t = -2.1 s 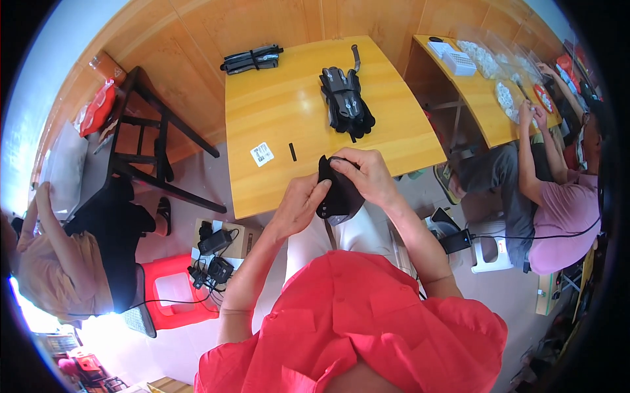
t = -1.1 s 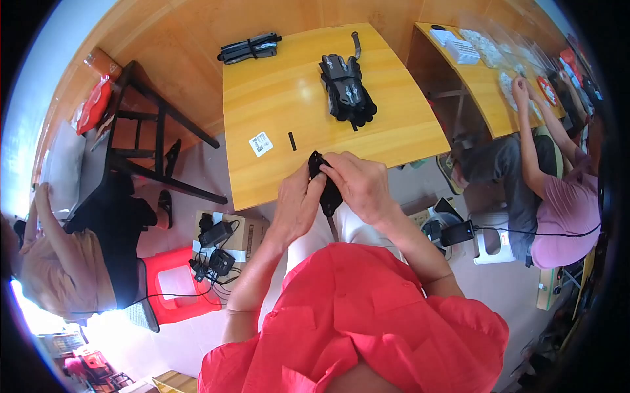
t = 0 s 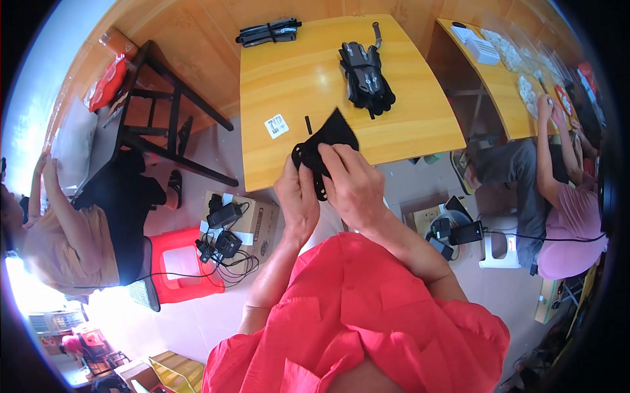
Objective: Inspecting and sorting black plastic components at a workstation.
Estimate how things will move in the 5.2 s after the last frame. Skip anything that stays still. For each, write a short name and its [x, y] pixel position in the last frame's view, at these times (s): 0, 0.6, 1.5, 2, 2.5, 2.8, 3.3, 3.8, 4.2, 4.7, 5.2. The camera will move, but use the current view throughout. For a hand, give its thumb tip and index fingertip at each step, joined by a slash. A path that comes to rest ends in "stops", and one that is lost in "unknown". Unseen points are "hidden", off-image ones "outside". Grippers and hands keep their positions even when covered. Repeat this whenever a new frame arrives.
ribbed sheet of overlapping black straps: [326, 145] [316, 159] [354, 135] [375, 126] [413, 115] [346, 134] [293, 163] [293, 159] [291, 163] [288, 161] [290, 177]
left hand: [306, 161]/[311, 158] [302, 142]/[302, 143] [262, 133]/[273, 137] [218, 143]/[226, 140] [209, 160]/[218, 156] [257, 164]/[269, 162] [256, 170]/[270, 169] [256, 168]/[273, 165] [269, 170]/[275, 166] [276, 172]/[272, 165] [275, 180]/[269, 166]
right hand: [327, 171]/[323, 153] [326, 141]/[328, 134] [375, 110]/[368, 109] [421, 107]/[417, 109] [460, 102]/[452, 97] [396, 105]/[387, 106] [325, 128]/[321, 131] [328, 125]/[325, 128] [323, 132]/[323, 137] [326, 137]/[338, 132] [325, 182]/[321, 162]

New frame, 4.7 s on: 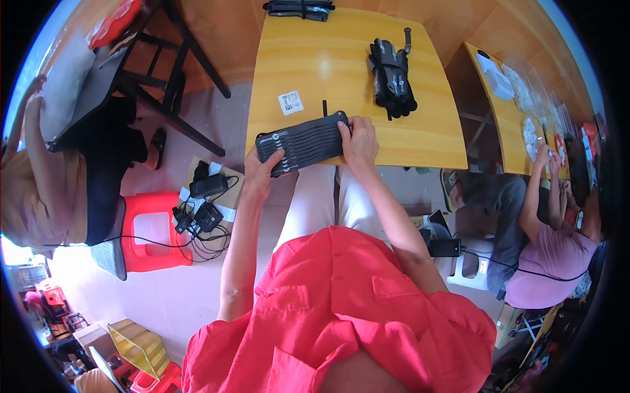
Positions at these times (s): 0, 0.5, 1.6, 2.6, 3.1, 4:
ribbed sheet of overlapping black straps: [303, 143] [305, 161] [294, 48] [296, 41] [296, 40] [301, 36]
left hand: [283, 152]/[278, 143] [286, 160]/[283, 145] [269, 49]/[269, 45] [310, 55]/[305, 29] [314, 55]/[306, 20] [340, 121]/[337, 111]
right hand: [341, 127]/[352, 125] [335, 174]/[333, 152] [354, 136]/[357, 119] [350, 145]/[350, 133] [348, 144]/[348, 133] [385, 86]/[403, 83]

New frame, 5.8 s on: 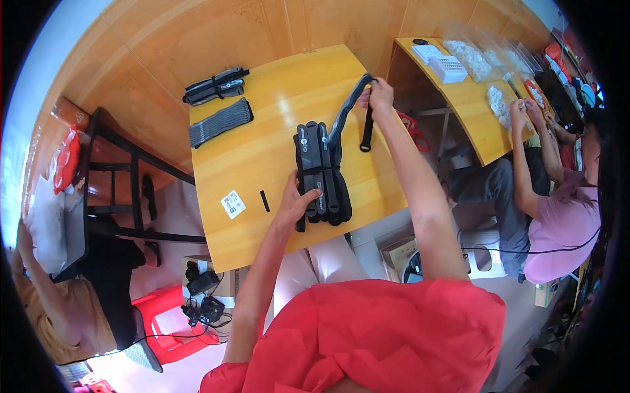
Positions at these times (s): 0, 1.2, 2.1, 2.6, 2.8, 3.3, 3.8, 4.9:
tied bundle of black straps: [321, 174] [293, 82] stops
single black strap with loop end: [368, 128] [388, 167] [411, 167] [425, 167] [427, 191] [396, 188] [322, 207] [290, 237]
narrow stack of black straps: [346, 110] [395, 154] [262, 335] [340, 235] [365, 192] [374, 188] stops
left hand: [316, 190]/[301, 170] [304, 109]/[288, 106] [296, 285]/[293, 288] [313, 182]/[320, 196] [345, 163]/[347, 174] [350, 185]/[350, 185] [325, 209]/[330, 203] [311, 245]/[305, 234]
right hand: [364, 81]/[358, 81] [371, 123]/[365, 118] [379, 185]/[375, 181] [441, 161]/[433, 155] [452, 166]/[448, 158] [444, 179]/[439, 170] [378, 184]/[372, 177] [328, 239]/[321, 229]

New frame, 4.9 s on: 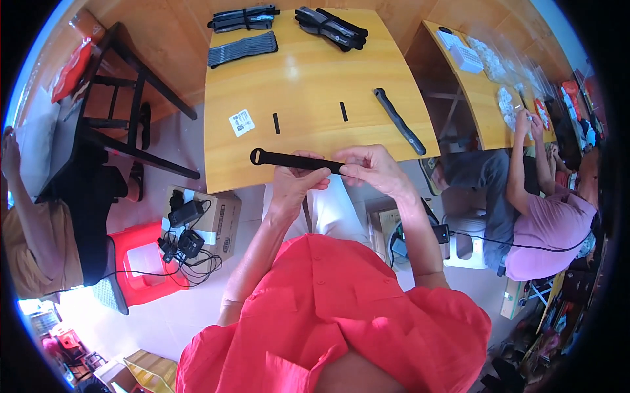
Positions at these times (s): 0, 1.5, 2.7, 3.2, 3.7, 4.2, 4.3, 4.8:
single black strap with loop end: [300, 162] [320, 150] [321, 173] [325, 160] [379, 97] [376, 24] [362, 20] [362, 23]
left hand: [325, 169]/[320, 158] [316, 150]/[326, 148] [326, 186]/[312, 182] [311, 164]/[308, 157] [249, 154]/[243, 146] [253, 159]/[250, 157] [254, 160]/[251, 159] [253, 155]/[252, 157]
right hand: [344, 166]/[336, 157] [343, 165]/[342, 161] [361, 171]/[360, 165] [356, 170]/[361, 163] [400, 120]/[398, 116] [388, 37]/[387, 37] [383, 22]/[383, 23] [402, 91]/[405, 84]

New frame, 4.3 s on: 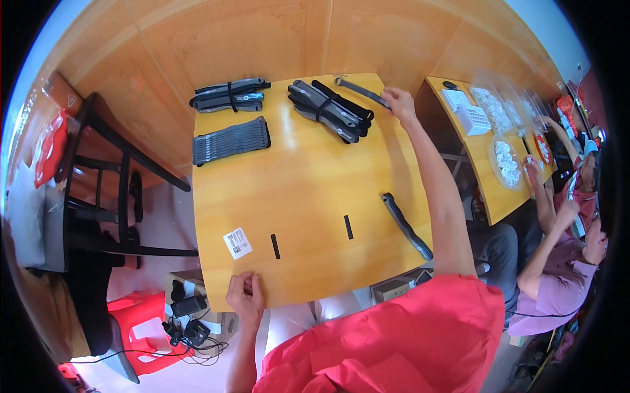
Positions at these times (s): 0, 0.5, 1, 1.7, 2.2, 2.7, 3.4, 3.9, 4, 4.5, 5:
narrow stack of black straps: [406, 227] [406, 227] [395, 254] [316, 340] [295, 356] [310, 355] [306, 362] [308, 362] [308, 362] [313, 365] [314, 373]
left hand: [255, 277]/[252, 276] [253, 273]/[252, 274] [248, 275]/[245, 269] [295, 291]/[306, 281] [329, 332]/[331, 313] [339, 337]/[339, 310] [338, 336]/[337, 309] [339, 335]/[337, 309] [340, 336]/[336, 309] [341, 344]/[339, 311] [345, 363]/[343, 319]
right hand: [386, 91]/[385, 91] [410, 186]/[413, 174] [392, 258]/[389, 249] [359, 340]/[347, 318] [348, 349]/[345, 338] [356, 343]/[351, 338] [359, 345]/[355, 346] stops

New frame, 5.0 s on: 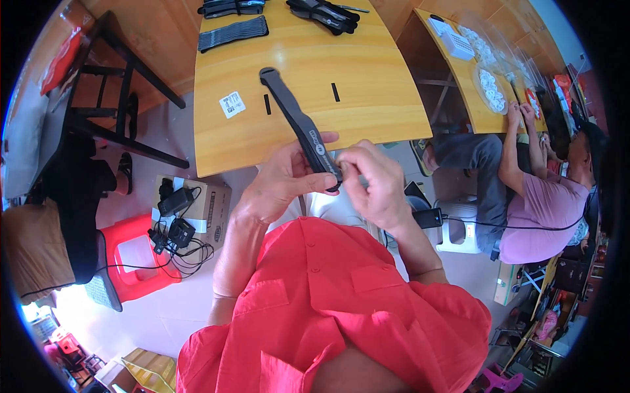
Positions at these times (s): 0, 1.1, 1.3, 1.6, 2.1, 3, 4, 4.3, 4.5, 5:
narrow stack of black straps: [300, 126] [296, 124] [294, 123] [297, 118] [295, 119] [300, 116] [308, 125] [322, 124] [324, 150] [186, 153]
single black strap with loop end: hidden hidden hidden hidden hidden hidden [345, 160] [346, 148] [359, 131] [435, 81]
left hand: [335, 173]/[330, 135] [338, 173]/[329, 136] [337, 174]/[327, 134] [335, 175]/[326, 133] [325, 169]/[330, 139] [333, 176]/[334, 144] [338, 155]/[334, 145] [333, 165]/[335, 154] [310, 181]/[322, 172] [190, 177]/[200, 172]
right hand: [347, 162]/[345, 160] [349, 174]/[347, 168] [347, 172]/[347, 166] [345, 169]/[344, 164] [340, 166]/[339, 159] [340, 163]/[342, 160] [341, 163]/[340, 149] [360, 149]/[357, 141] [387, 122]/[382, 117] [472, 107]/[471, 100]

